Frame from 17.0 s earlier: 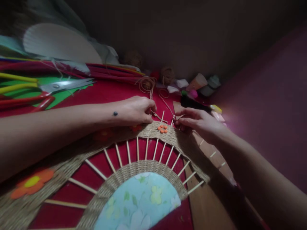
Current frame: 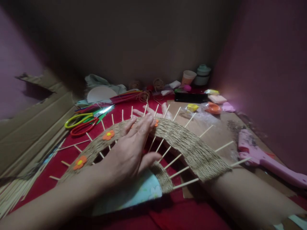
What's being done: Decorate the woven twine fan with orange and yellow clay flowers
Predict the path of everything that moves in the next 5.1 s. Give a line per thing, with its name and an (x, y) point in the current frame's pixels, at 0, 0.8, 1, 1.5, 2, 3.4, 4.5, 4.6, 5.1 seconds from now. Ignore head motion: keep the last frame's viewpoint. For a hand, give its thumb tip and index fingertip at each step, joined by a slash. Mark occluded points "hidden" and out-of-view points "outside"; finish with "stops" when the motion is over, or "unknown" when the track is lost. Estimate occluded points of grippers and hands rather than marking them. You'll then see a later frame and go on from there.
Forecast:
woven twine fan: (139, 157) (105, 147) (103, 151) (100, 153) stops
plastic bag of yellow clay: (192, 107) (192, 107) (192, 107) (179, 119) (163, 132) (157, 140) (161, 133) (159, 136) (160, 137)
left hand: (160, 156)/(154, 120) (143, 166)/(154, 147) (144, 165)/(154, 152) (137, 126)/(143, 121) (138, 126)/(143, 123) (151, 139)/(152, 142) (136, 131)/(140, 136) (136, 131)/(141, 130) (139, 131)/(139, 127)

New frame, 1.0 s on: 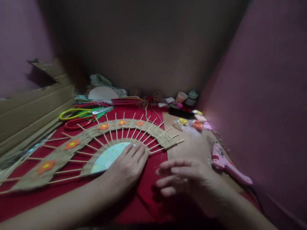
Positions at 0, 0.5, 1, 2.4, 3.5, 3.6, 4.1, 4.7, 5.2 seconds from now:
plastic bag of yellow clay: (183, 122) (173, 128) (162, 136) (157, 142) (160, 136) (158, 138) (160, 139) (159, 140) (157, 142)
left hand: (142, 162)/(150, 153) (146, 127)/(149, 125) (145, 127)/(148, 126) (150, 141)/(150, 144) (145, 130)/(148, 134) (145, 130)/(149, 131) (146, 132)/(145, 128) (150, 139)/(153, 140) (151, 142)/(153, 143)
right hand: (171, 163)/(164, 160) (181, 124)/(175, 121) (160, 129)/(155, 124) (153, 146)/(150, 128) (158, 140)/(153, 128) (156, 141)/(152, 129) (156, 143)/(152, 131) (155, 144)/(150, 131) (154, 146)/(148, 131)

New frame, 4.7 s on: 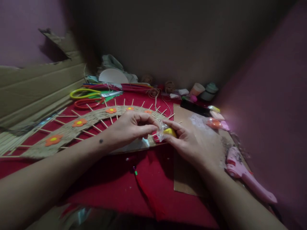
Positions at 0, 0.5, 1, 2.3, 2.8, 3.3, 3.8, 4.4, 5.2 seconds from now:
plastic bag of yellow clay: (167, 132) (165, 134) (164, 138) (167, 133) (166, 135) (165, 137) (159, 148) (159, 154) (160, 153)
left hand: (158, 129)/(161, 131) (158, 133)/(160, 134) (158, 137)/(159, 141) (154, 123)/(151, 126) (154, 115)/(152, 119) (118, 78)/(122, 77) (112, 73)/(112, 67) (153, 108)/(153, 109) (151, 113)/(152, 112)
right hand: (162, 136)/(159, 121) (161, 137)/(157, 121) (158, 141)/(153, 121) (161, 139)/(157, 121) (161, 140)/(157, 123) (159, 144)/(154, 127) (154, 156)/(147, 138) (158, 160)/(147, 145) (160, 159)/(145, 143)

